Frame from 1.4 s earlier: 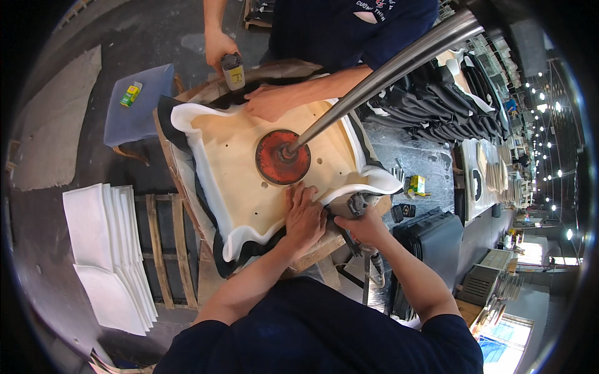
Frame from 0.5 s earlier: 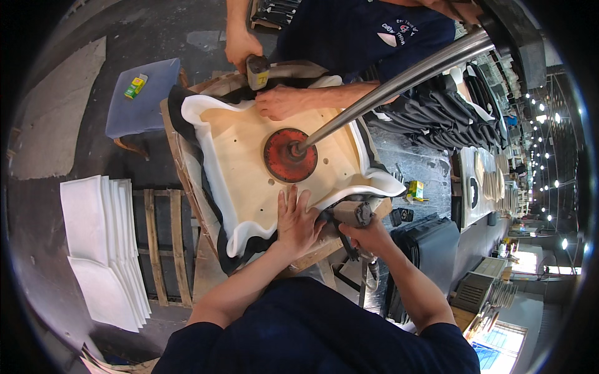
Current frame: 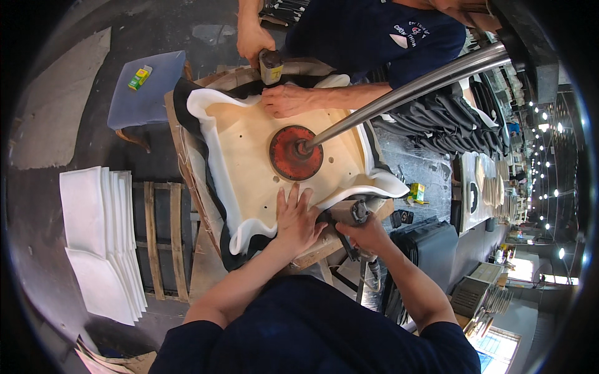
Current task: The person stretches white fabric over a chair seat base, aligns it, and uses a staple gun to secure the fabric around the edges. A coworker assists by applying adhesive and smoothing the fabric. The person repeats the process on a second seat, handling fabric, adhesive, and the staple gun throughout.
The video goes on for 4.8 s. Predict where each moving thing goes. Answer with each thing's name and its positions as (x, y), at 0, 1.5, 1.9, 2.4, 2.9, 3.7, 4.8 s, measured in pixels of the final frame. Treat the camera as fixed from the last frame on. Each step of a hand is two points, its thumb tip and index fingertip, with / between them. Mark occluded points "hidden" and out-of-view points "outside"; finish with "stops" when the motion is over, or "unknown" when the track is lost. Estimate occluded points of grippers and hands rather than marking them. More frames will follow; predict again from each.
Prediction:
gray pneumatic staple gun: (349, 216) (345, 227) (337, 223) (333, 224) (329, 230) (334, 271) (325, 254)
left hand: (320, 220)/(315, 215) (308, 229)/(304, 219) (305, 221)/(304, 216) (301, 220)/(302, 212) (301, 228)/(292, 189) (298, 260)/(307, 238) (243, 264)/(233, 246)
right hand: (337, 225)/(343, 223) (328, 235)/(334, 237) (323, 234)/(329, 232) (318, 236)/(325, 232) (314, 239)/(320, 237) (319, 280)/(332, 255) (310, 262)/(323, 236)

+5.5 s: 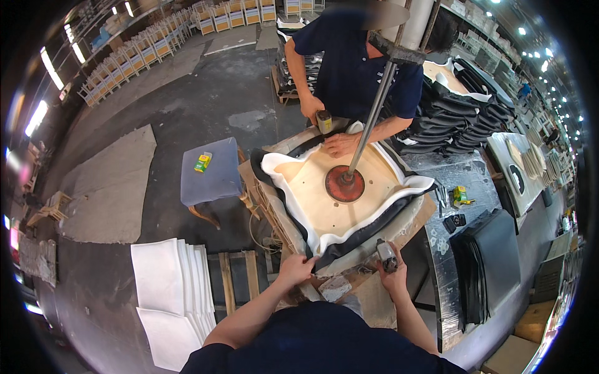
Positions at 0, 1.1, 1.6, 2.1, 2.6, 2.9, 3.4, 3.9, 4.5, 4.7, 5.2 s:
gray pneumatic staple gun: (387, 256) (386, 256) (388, 253) (388, 277) (394, 260) (393, 261) (394, 260) (400, 233) stops
left hand: (318, 255)/(310, 270) (317, 263)/(318, 274) (325, 266)/(323, 276) (348, 271)/(347, 262) (336, 253)/(333, 248) (361, 251)/(361, 242) (373, 239)/(368, 238) (376, 235)/(371, 235) (360, 248)/(356, 243) (341, 257)/(336, 251) (346, 244)/(340, 245)
right hand: (376, 262)/(388, 241) (375, 261)/(388, 241) (379, 257)/(392, 239) (375, 282)/(377, 272) (380, 260)/(386, 259) (380, 262)/(389, 247) (383, 262)/(388, 255) (387, 236)/(390, 240) (382, 234)/(389, 241) (381, 232)/(388, 238) (380, 237)/(387, 240)

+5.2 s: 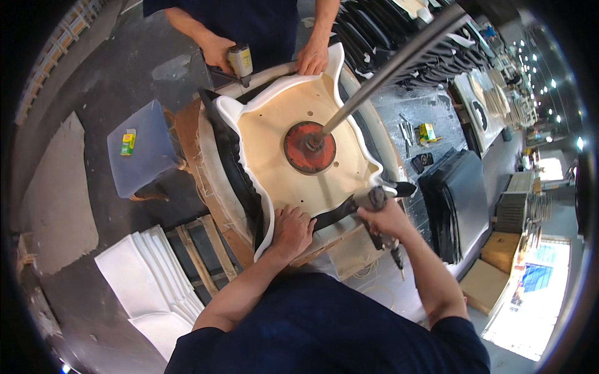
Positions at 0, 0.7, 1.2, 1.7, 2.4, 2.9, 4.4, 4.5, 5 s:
gray pneumatic staple gun: (373, 205) (340, 221) (361, 227) (369, 211) (367, 203) (361, 208) (355, 212) stops
left hand: (315, 221)/(306, 222) (316, 219)/(311, 222) (319, 215)/(314, 208) (343, 206)/(338, 199) (338, 203)/(339, 195) (338, 202)/(340, 196) (331, 206)/(330, 202) stops
right hand: (355, 212)/(361, 210) (324, 229)/(328, 231) (346, 232)/(350, 231) (355, 216)/(359, 217) (352, 211)/(358, 210) (346, 215)/(355, 216) (341, 219)/(347, 221) stops

